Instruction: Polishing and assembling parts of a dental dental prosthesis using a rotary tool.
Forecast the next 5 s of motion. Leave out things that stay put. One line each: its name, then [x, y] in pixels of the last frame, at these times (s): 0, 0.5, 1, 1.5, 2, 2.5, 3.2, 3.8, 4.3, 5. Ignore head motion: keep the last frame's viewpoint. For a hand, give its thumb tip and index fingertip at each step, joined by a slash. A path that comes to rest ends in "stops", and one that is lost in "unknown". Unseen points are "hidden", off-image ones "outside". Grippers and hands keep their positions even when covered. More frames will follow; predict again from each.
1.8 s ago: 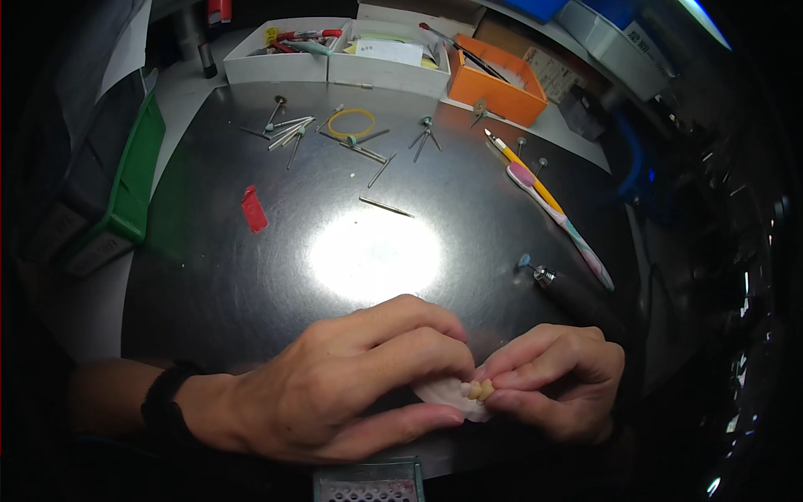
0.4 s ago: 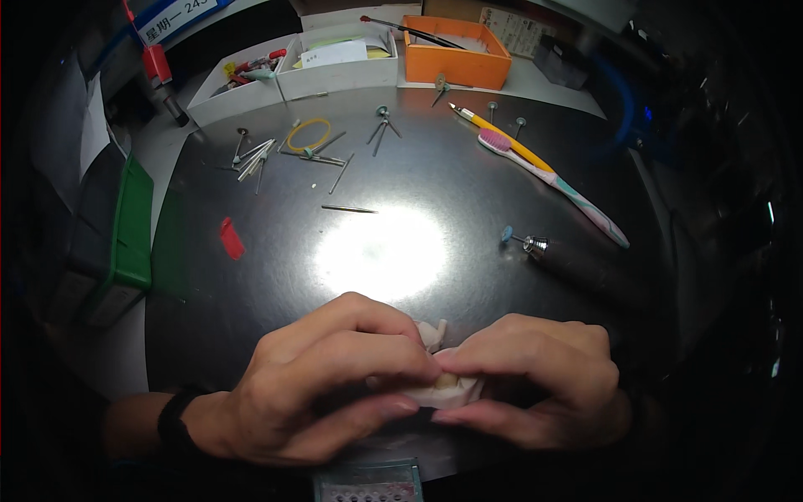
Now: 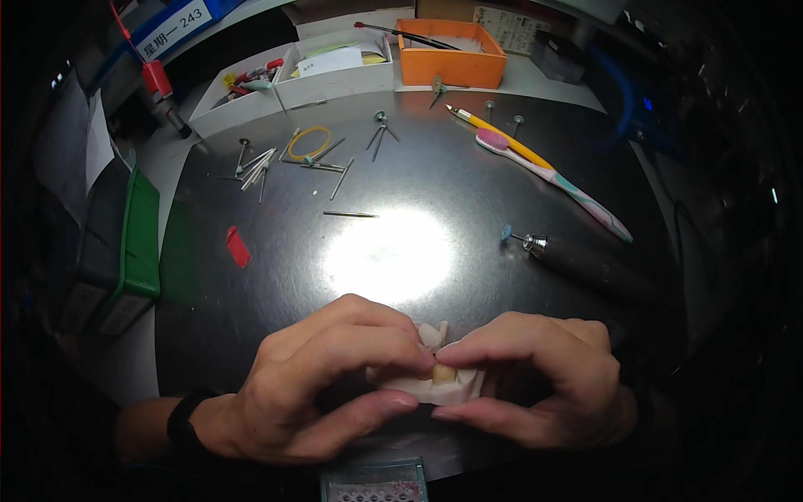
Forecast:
white dental arch model: [433, 384] [429, 387] [428, 380] [427, 388] [427, 387] [428, 386] [430, 386] [425, 390] [444, 399] [438, 414]
larger ivory dental crown: [425, 375] [423, 377] [419, 371] [422, 380] [426, 379] [428, 377] [402, 365] [377, 353] [393, 352] hidden
smaller ivory dental crown: [444, 373] [441, 378] [440, 370] [440, 379] [445, 377] [447, 375] [437, 370] [400, 352] [414, 350] hidden
left hand: [411, 404]/[423, 349] [405, 407]/[418, 352] [406, 403]/[419, 345] [408, 412]/[417, 359] [411, 410]/[426, 360] [414, 417]/[421, 358] [409, 418]/[422, 353] [379, 405]/[388, 328] [404, 406]/[413, 324] [404, 399]/[426, 332]
right hand: [441, 418]/[443, 357] [439, 420]/[443, 365] [440, 413]/[456, 350] [450, 413]/[450, 363] [448, 415]/[454, 360] [457, 409]/[452, 356] [444, 415]/[443, 356] [435, 414]/[480, 321] [447, 381]/[460, 321] [470, 374]/[468, 333]

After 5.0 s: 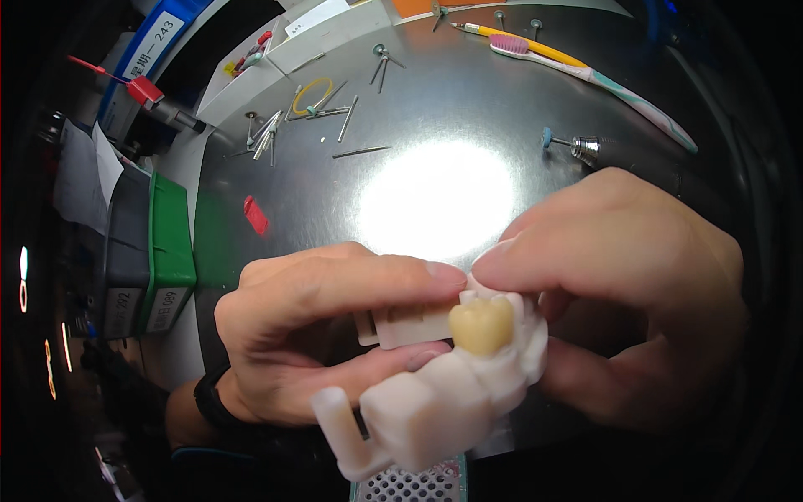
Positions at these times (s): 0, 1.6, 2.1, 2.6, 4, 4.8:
white dental arch model: [464, 376] [492, 354] [487, 358] [486, 357] [484, 335] [474, 329]
smaller ivory dental crown: hidden [486, 295] [474, 294] [478, 290] [466, 275] [452, 271]
left hand: [432, 357]/[440, 270] [439, 319]/[452, 286] [414, 317]/[424, 292] [417, 314]/[429, 295] [415, 294]/[459, 266] [385, 288]/[427, 259]
right hand: [510, 322]/[489, 265] [503, 304]/[490, 276] [501, 299]/[491, 277] [499, 286]/[490, 267] [493, 265]/[487, 258] [476, 269]/[471, 266]

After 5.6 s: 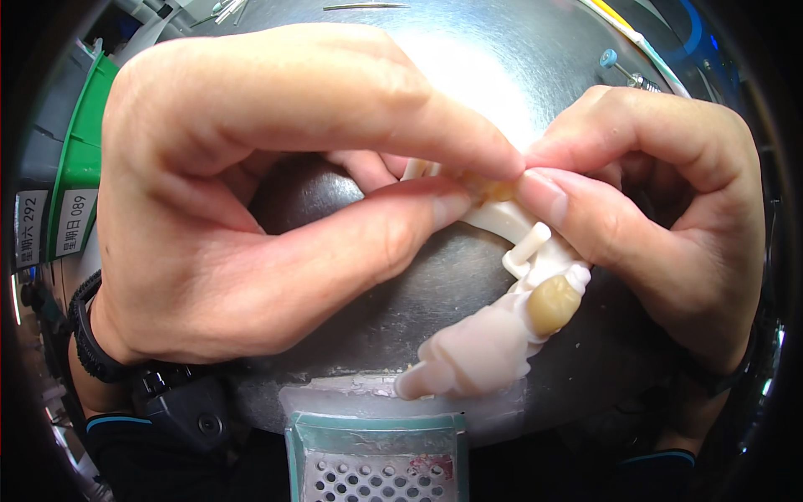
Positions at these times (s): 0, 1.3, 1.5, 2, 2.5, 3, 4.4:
white dental arch model: [521, 286] [543, 279] [551, 294] [581, 306] [574, 306] [588, 298] [553, 307]
larger ivory dental crown: hidden hidden hidden hidden hidden [558, 207] [539, 216]
smaller ivory dental crown: [498, 190] [524, 185] [534, 197] [570, 215] [563, 217] [576, 214] [551, 221]
left hand: [390, 203]/[468, 165] [418, 198]/[495, 157] [451, 214]/[529, 171] [486, 229]/[559, 187] [489, 236]/[565, 191] [480, 238]/[552, 177] [478, 223]/[529, 183]
right hand: [524, 190]/[516, 184] [549, 186]/[537, 175] [563, 191]/[552, 179] [593, 216]/[583, 200] [580, 200]/[576, 189] [593, 221]/[593, 208] [569, 238]/[576, 212]

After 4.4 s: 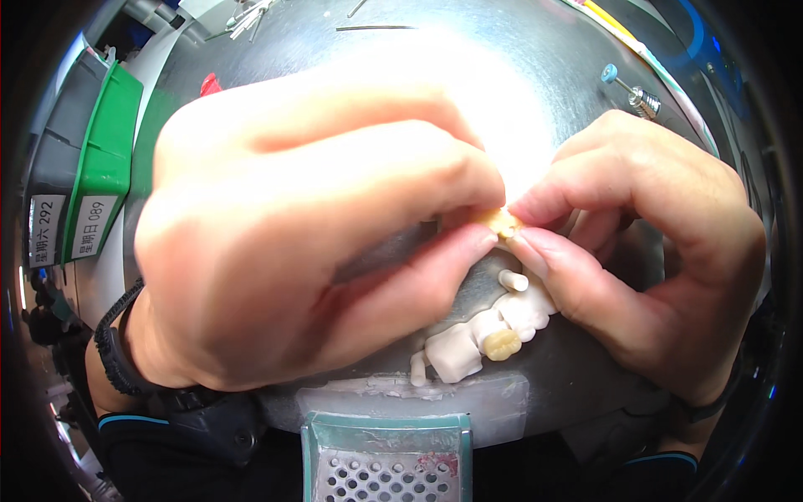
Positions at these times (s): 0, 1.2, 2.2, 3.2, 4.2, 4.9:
white dental arch model: [504, 316] [515, 332] [527, 308] [546, 312] [551, 312] [551, 322]
larger ivory dental crown: [489, 220] [512, 234] [490, 228] [512, 230] hidden hidden
smaller ivory dental crown: [507, 225] [539, 238] [537, 210] [536, 230] [541, 231] [555, 237]
left hand: [426, 227]/[475, 185] [458, 239]/[514, 193] [417, 252]/[482, 198] [454, 245]/[518, 205] [483, 243]/[541, 208] [498, 256]/[544, 215]
right hand: [532, 242]/[532, 214] [545, 237]/[554, 217] [561, 221]/[566, 195] [558, 231]/[552, 212] [555, 234]/[561, 221] [559, 239]/[574, 222]

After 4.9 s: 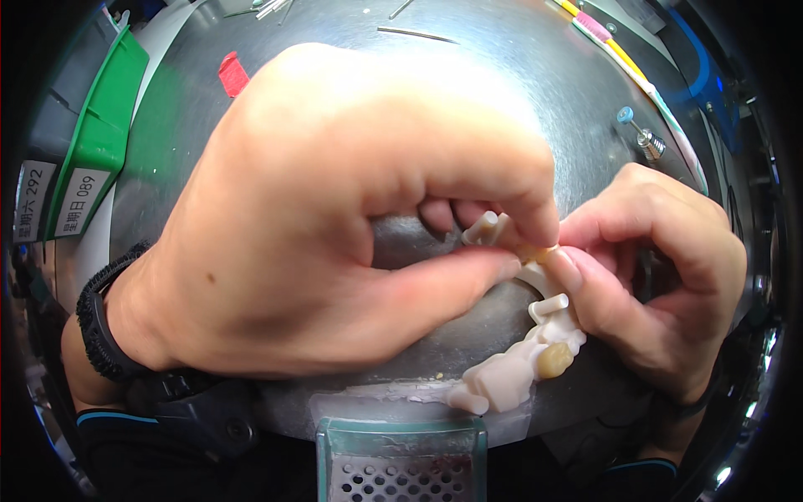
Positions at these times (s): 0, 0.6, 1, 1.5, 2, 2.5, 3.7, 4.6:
white dental arch model: [540, 326] [525, 316] [524, 323] [538, 316] [546, 310] [540, 327] [550, 318] [522, 349]
left hand: [496, 267]/[540, 234] [474, 269]/[505, 241] [479, 269]/[507, 239] [501, 254]/[529, 229] [517, 251]/[554, 225] [507, 264]/[545, 245] [517, 250]/[552, 231] [505, 293]/[500, 281]
right hand: [548, 255]/[562, 241] [569, 269]/[576, 238] [556, 272]/[560, 250] [555, 260]/[565, 235] [556, 256]/[569, 236] [556, 274]/[558, 255] [565, 263]/[575, 246] [549, 301]/[561, 275]

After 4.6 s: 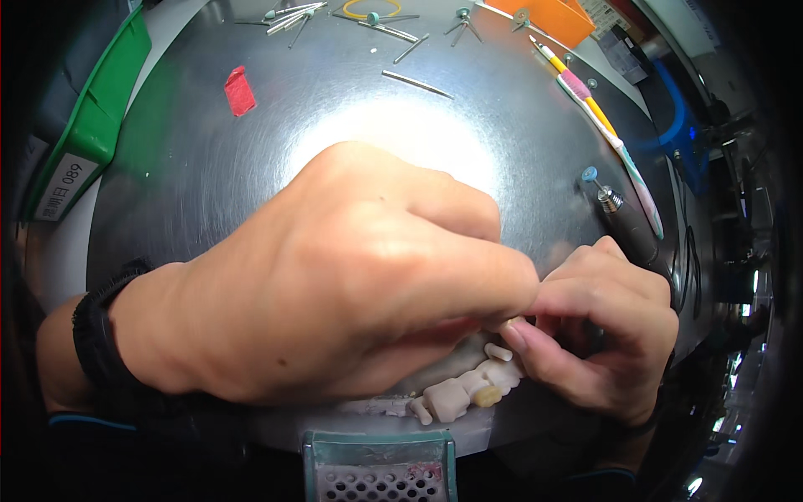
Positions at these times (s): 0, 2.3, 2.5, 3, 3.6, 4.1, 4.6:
white dental arch model: [487, 374] [489, 346] [489, 346] [489, 346] [489, 346] [489, 346] [471, 355]
larger ivory dental crown: hidden [512, 256] [507, 243] [510, 242] [504, 249] [479, 280] [478, 302]
smaller ivory dental crown: hidden [514, 295] [509, 297] [512, 298] [522, 287] [529, 273] [502, 302]
left hand: [474, 324]/[471, 313] [471, 282]/[524, 221] [472, 257]/[513, 210] [467, 243]/[508, 219] [459, 255]/[513, 233] [445, 287]/[486, 259] [448, 318]/[480, 281]
right hand: [511, 332]/[524, 310] [517, 305]/[530, 287] [510, 313]/[523, 295] [513, 313]/[526, 291] [526, 300]/[532, 275] [528, 283]/[538, 261] [503, 316]/[513, 287]

